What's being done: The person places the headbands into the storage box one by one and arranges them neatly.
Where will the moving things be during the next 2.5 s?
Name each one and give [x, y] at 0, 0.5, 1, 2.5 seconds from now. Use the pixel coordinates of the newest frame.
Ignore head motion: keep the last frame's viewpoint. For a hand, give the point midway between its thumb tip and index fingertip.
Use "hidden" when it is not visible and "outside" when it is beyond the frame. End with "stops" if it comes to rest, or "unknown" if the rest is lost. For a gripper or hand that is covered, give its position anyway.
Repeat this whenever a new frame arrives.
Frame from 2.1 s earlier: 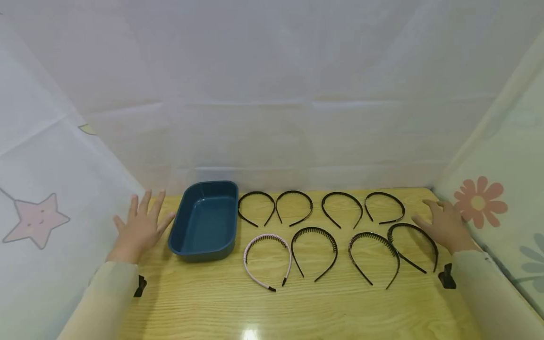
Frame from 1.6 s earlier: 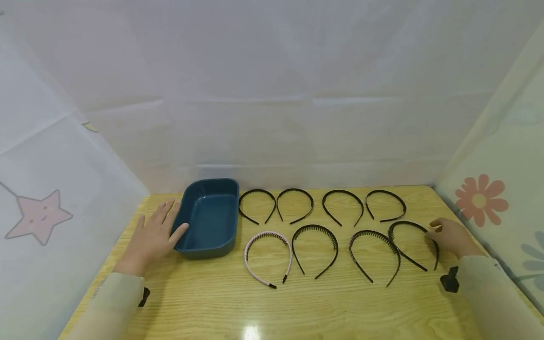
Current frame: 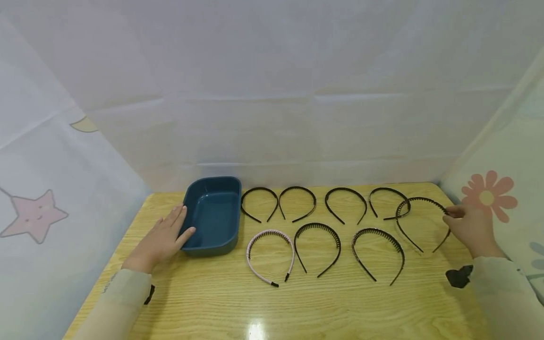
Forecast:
black toothed headband: [423, 223] [392, 211] [354, 203] [259, 203]
right hand: [437, 212] [406, 205] [369, 201] [272, 198]

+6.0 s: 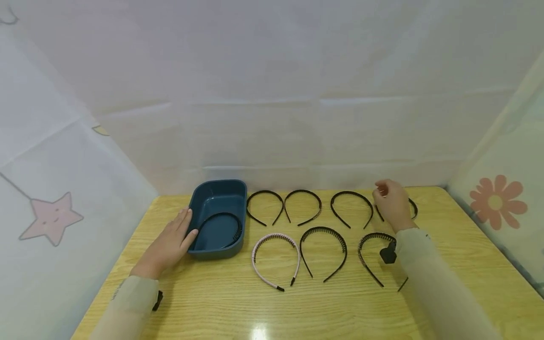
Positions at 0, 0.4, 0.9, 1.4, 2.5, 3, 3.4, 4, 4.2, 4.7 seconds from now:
thin black patterned headband: [396, 207] [396, 207] [396, 207] [397, 208] [399, 209] [399, 207] [396, 201] [367, 194] [352, 193] [319, 192]
right hand: [368, 187] [390, 193] [404, 206] [407, 217] [410, 212] [412, 204] [409, 198] [380, 191] [367, 191] [334, 189]

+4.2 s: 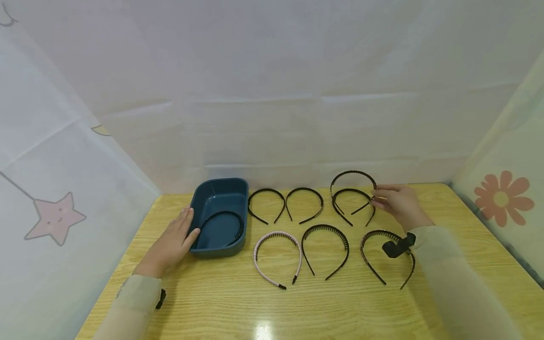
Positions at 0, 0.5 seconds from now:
thin black patterned headband: [354, 191] [320, 190]
right hand: [369, 188] [335, 187]

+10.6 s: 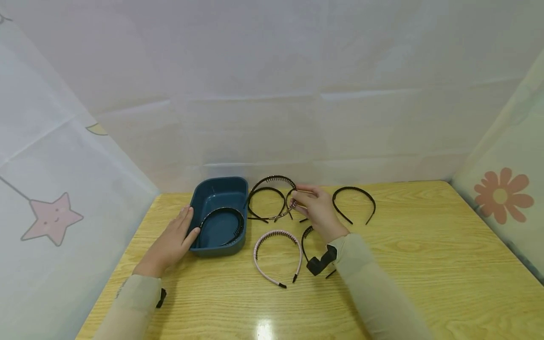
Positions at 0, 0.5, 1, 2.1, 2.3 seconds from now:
dark patterned comb headband: [271, 197] [250, 194] [230, 201] [222, 222] [221, 223]
right hand: [288, 189] [266, 190] [243, 195] [229, 205] [237, 203]

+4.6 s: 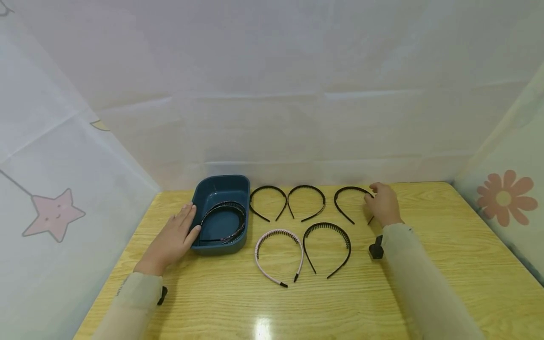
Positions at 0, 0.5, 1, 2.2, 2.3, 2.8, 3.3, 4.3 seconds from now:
thin black headband: [355, 204] [356, 204] [357, 204] [353, 203] [352, 202] [350, 199] [345, 195] [313, 191]
right hand: [361, 191] [368, 201] [368, 204] [367, 201] [367, 201] [365, 197] [360, 195] [327, 194]

